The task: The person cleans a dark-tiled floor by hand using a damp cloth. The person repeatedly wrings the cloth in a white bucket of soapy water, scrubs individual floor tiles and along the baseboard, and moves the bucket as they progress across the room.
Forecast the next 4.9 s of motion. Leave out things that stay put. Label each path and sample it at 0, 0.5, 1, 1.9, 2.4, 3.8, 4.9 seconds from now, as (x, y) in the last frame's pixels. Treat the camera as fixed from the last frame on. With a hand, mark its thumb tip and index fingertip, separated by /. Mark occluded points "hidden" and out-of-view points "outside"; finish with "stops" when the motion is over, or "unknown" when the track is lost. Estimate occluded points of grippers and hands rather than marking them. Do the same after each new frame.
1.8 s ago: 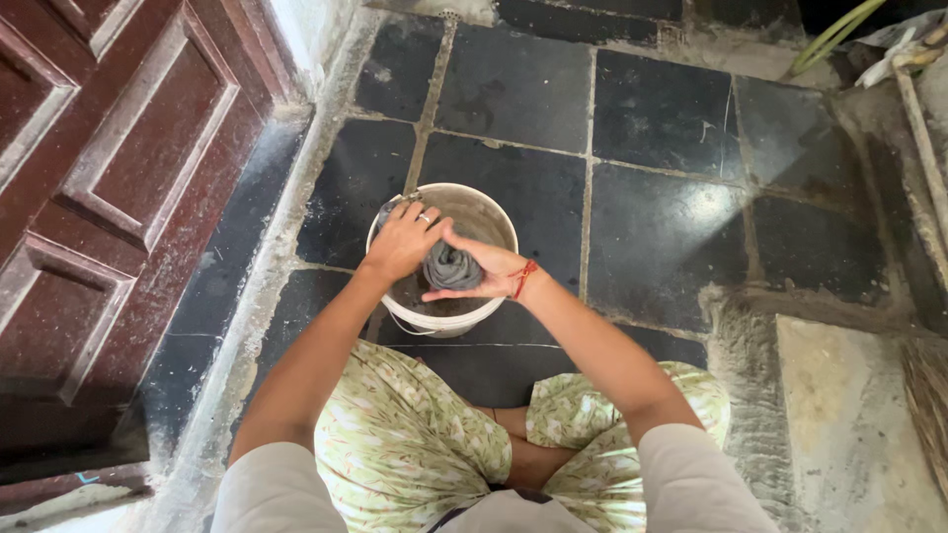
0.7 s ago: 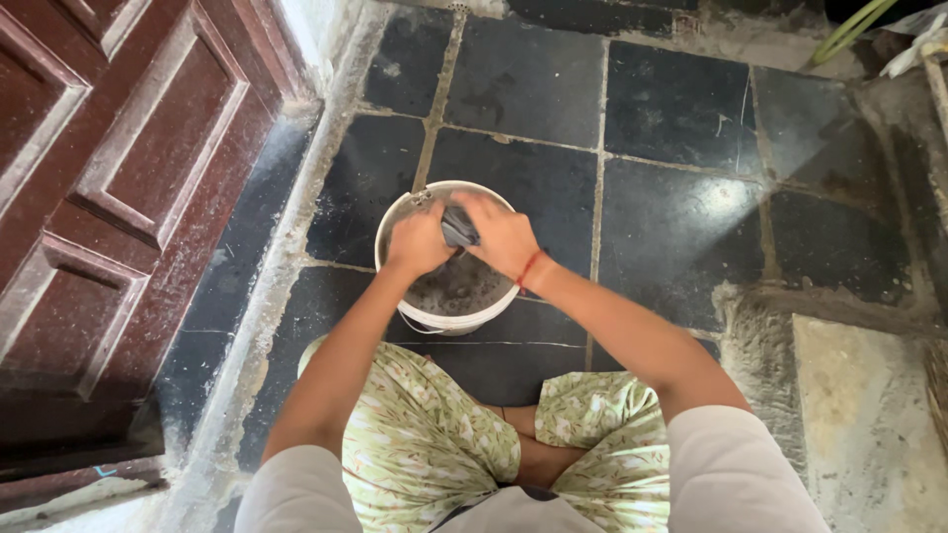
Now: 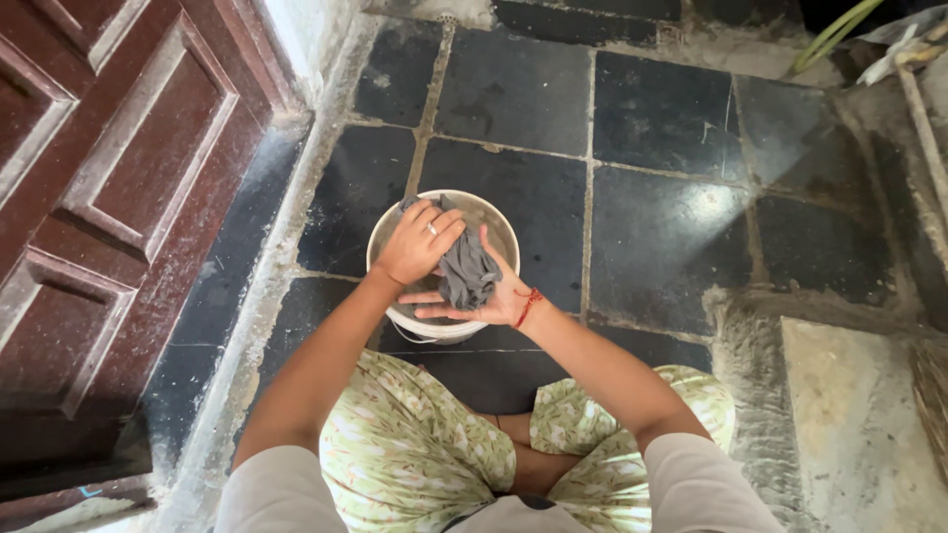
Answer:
gray cloth: (464, 264) (453, 264) (454, 255) (426, 213) (440, 214) (434, 207) (445, 209)
left hand: (449, 249)/(461, 223) (443, 252)/(472, 233) (448, 246)/(457, 235) (426, 212)/(415, 192) (437, 205)/(441, 194) (413, 181)/(422, 175) (442, 193)/(424, 171)
right hand: (486, 224)/(422, 253) (452, 272)/(430, 273) (444, 280)/(454, 256) (484, 201)/(461, 194) (466, 217)/(421, 233) (460, 244)/(444, 228) (441, 239)/(456, 203)

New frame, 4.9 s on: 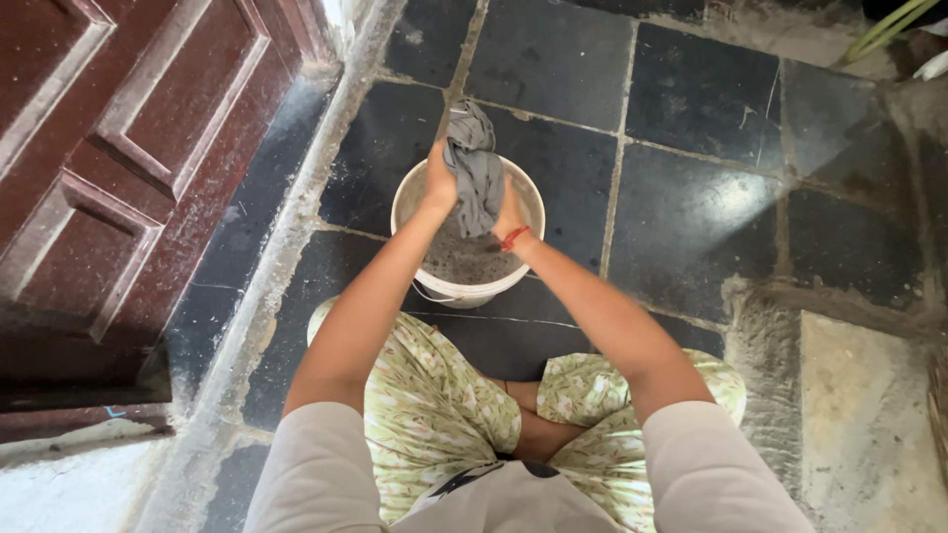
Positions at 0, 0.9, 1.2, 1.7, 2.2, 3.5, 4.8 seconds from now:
gray cloth: (472, 172) (575, 189) (547, 166) (547, 185) (543, 154) (639, 79) (583, 136)
white plastic bucket: (468, 232) (468, 229) (437, 210) (359, 187) (348, 186) stops
left hand: (471, 155)/(455, 131) (425, 212)/(428, 213) (389, 197)/(393, 198) (317, 192)/(320, 181) (541, 201)/(520, 172) (533, 38)/(537, 35) (465, 163)/(445, 144)
right hand: (466, 202)/(484, 166) (546, 201)/(538, 192) (523, 184)/(515, 173) (554, 179)/(555, 191) (598, 142)/(570, 142) (848, 89)/(851, 75) (553, 138)/(595, 136)

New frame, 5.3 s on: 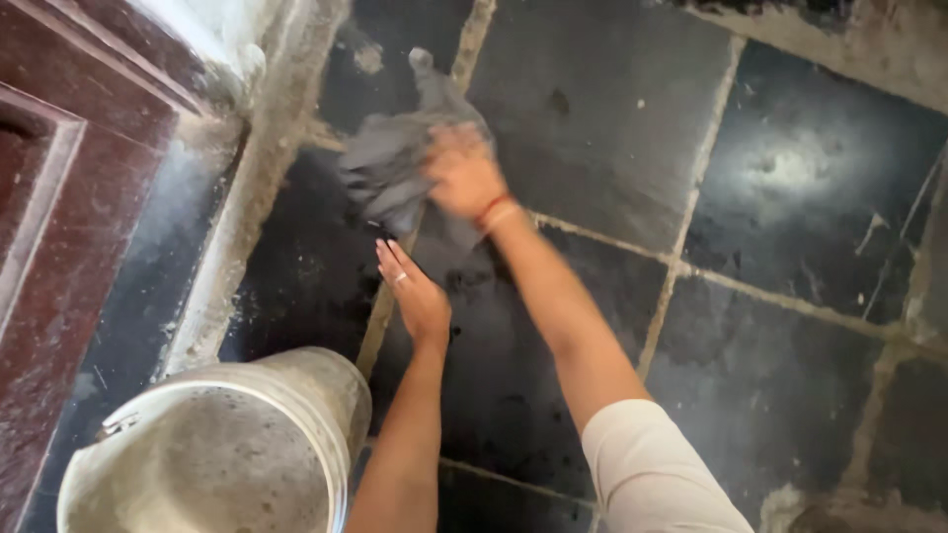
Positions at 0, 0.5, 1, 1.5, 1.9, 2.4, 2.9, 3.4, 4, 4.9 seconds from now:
gray cloth: (419, 152) (729, 146) (329, 144) (743, 277) (609, 314) (552, 210) (517, 184) (939, 346) (679, 244) (833, 366)
left hand: (416, 269)/(387, 240) (427, 275)/(408, 241) (430, 272)/(413, 248) (464, 245)/(458, 233) (534, 253)/(554, 231) (451, 179)/(461, 143) (566, 181)/(562, 146) (621, 228)/(616, 187) (586, 226)/(586, 181) (581, 285)/(604, 228)
right hand: (442, 192)/(432, 164) (663, 111)/(707, 101) (393, 235)/(360, 207) (693, 323)/(729, 296) (616, 304)/(596, 276) (626, 250)/(628, 211) (563, 206)/(550, 175) outside (636, 313)/(636, 276) (758, 353)/(785, 335)

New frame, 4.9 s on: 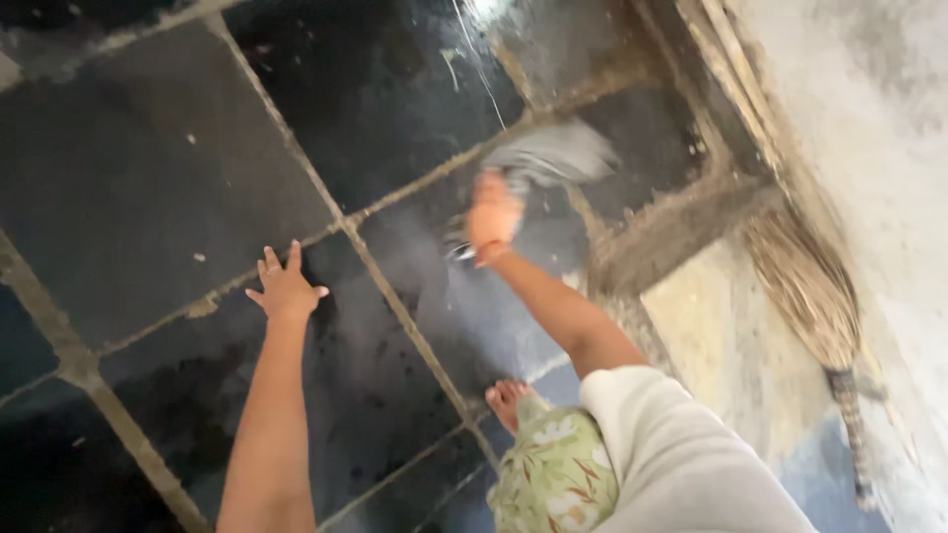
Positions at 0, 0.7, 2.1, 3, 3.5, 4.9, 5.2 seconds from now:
gray cloth: (526, 170) (402, 298) (581, 197) (289, 454) (550, 280) hidden outside
left hand: (324, 292)/(291, 240) (335, 226)/(328, 232) (306, 438)/(262, 426) outside outside outside outside
right hand: (483, 208)/(486, 179) (470, 287)/(428, 270) (564, 197)/(578, 191) (364, 455)/(335, 442) (509, 322)/(525, 297) unknown

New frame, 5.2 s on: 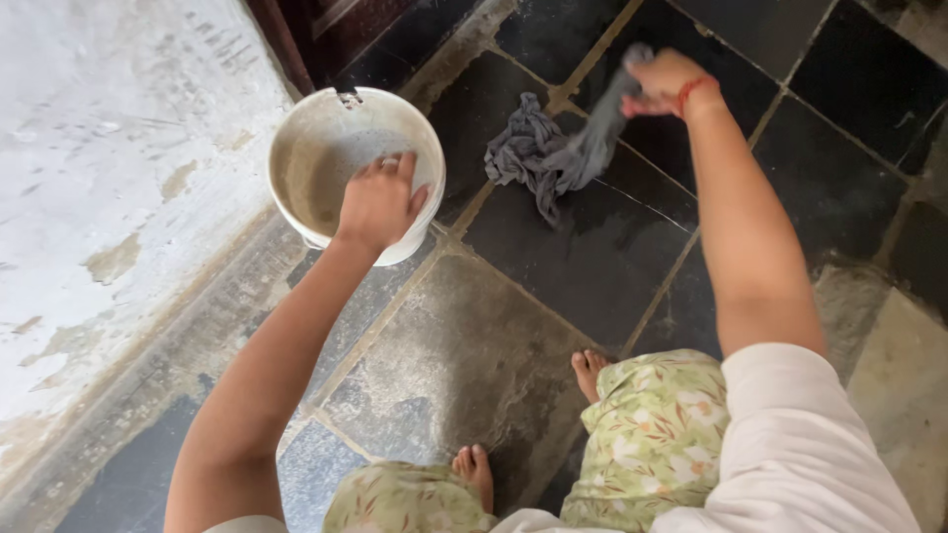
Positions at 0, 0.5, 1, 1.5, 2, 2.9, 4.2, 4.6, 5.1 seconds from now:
gray cloth: (560, 145) (536, 127) (638, 84) (664, 52) (468, 84) (496, 140) (489, 280) (588, 246) (708, 284)
white plastic bucket: (355, 175) (358, 200) stops
left hand: (431, 187)/(407, 154) (498, 147)/(496, 123) (502, 176)/(493, 154) (505, 176)/(495, 153) (503, 177)/(494, 155) (531, 164)/(535, 133) (474, 197)/(448, 139) (498, 290)/(515, 246) (480, 338)/(488, 282)
right hand: (625, 60)/(626, 67) (500, 166)/(495, 123) (642, 105)/(649, 88) (633, 48)/(652, 21) (479, 122)/(456, 99) (495, 177)/(495, 166) (468, 332)/(469, 292) (597, 279)/(604, 252) (670, 282)/(687, 266)

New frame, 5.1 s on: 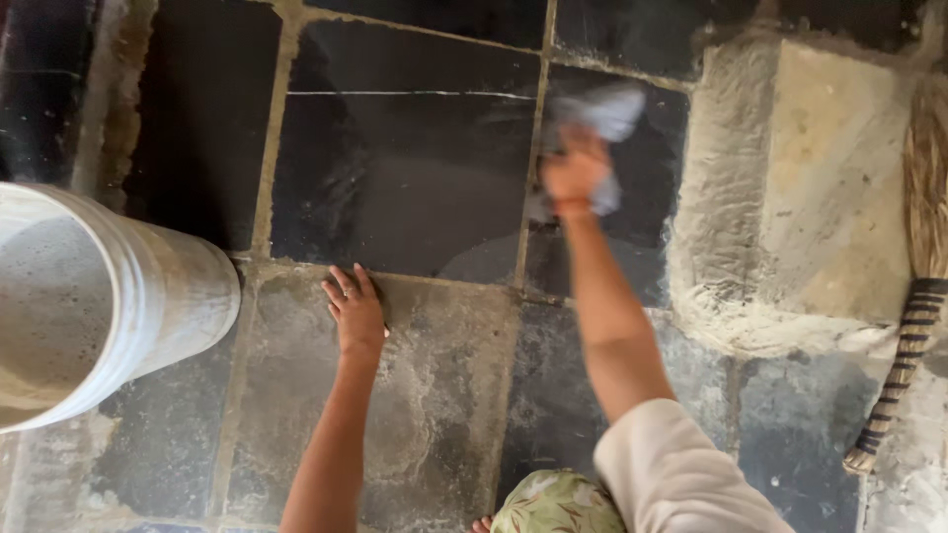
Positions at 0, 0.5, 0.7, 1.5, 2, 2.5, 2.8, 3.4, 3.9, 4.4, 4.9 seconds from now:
gray cloth: (592, 141) (365, 171) (613, 95) (356, 266) (662, 256) (414, 336) (340, 433) outside (284, 481) (326, 401) (375, 297)
white plastic bucket: (89, 301) (89, 301) (89, 301) (89, 301) (91, 256) (74, 327) (88, 459) outside outside outside outside
left hand: (384, 325)/(355, 264) (385, 330)/(352, 271) (387, 328)/(358, 269) (294, 325)/(288, 300) (175, 315)/(127, 317) (185, 375)/(149, 376) (190, 506)/(156, 509) outside outside outside outside
right hand: (552, 160)/(560, 132) (409, 186)/(386, 174) (599, 121)/(602, 90) (370, 327)/(354, 301) (637, 281)/(656, 259) (396, 386)/(388, 356) (345, 470)/(325, 449) outside (335, 467)/(338, 447) (304, 439)/(287, 402) (371, 270)/(401, 248)

